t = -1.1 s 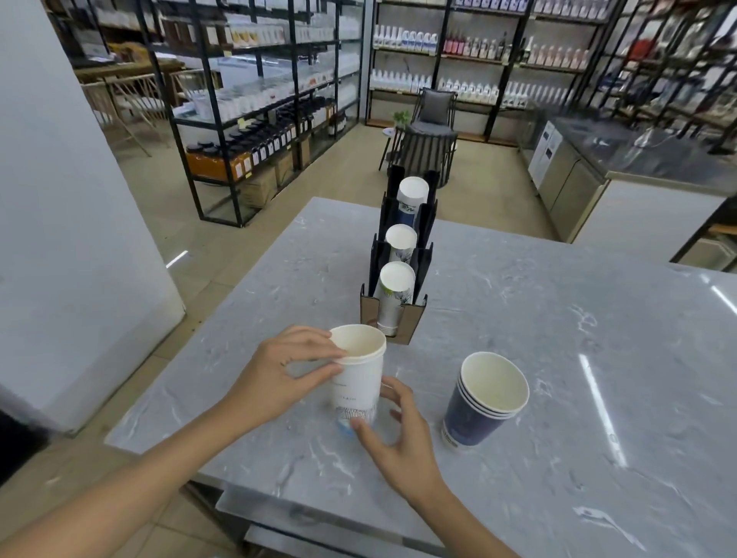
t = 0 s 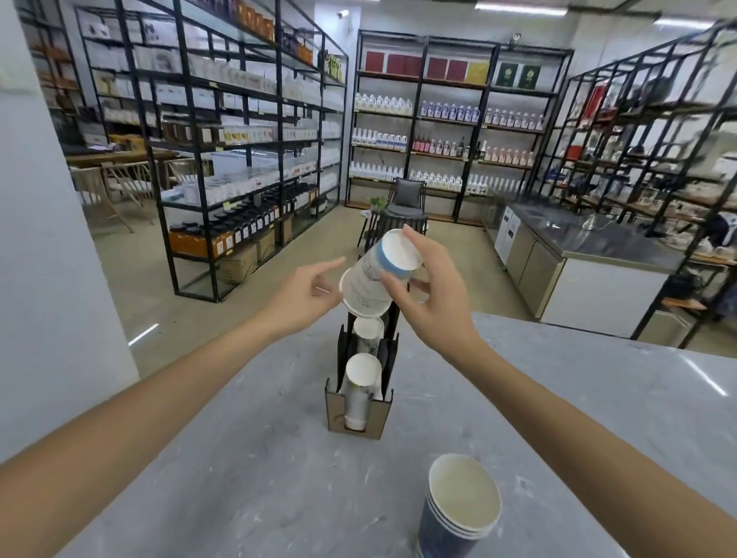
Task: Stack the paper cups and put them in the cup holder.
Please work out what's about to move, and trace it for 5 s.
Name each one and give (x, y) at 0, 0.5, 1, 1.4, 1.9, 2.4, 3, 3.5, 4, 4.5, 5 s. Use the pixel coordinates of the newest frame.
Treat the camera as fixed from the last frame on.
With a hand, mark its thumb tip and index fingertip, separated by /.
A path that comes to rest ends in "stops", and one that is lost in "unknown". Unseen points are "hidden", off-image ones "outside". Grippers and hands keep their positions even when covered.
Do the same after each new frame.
stack of white paper cups: (379, 274) (371, 298) (371, 316) (370, 332) stops
stack of blue paper cups: (457, 512) (457, 512) (457, 512) (457, 512) (457, 512) (457, 512) (449, 512) (450, 424) (429, 298) (413, 244) (384, 254)
left hand: (347, 295)/(347, 258) (353, 275)/(354, 284) (358, 298)/(357, 311) (358, 327)/(368, 321) (354, 323)/(350, 298) (404, 399)/(427, 384) (436, 519)/(467, 517) (435, 406)/(460, 381) (396, 294)/(395, 259) (375, 241)/(391, 247) (362, 232)/(371, 253)
right hand: (388, 272)/(408, 230) (373, 295)/(382, 258) (369, 312)/(377, 278) (372, 328)/(377, 309) (404, 327)/(397, 310) (478, 459)/(459, 428) outside/(446, 524) (456, 485)/(468, 447) (469, 325)/(489, 300) (445, 237)/(467, 204) (396, 237)/(414, 202)

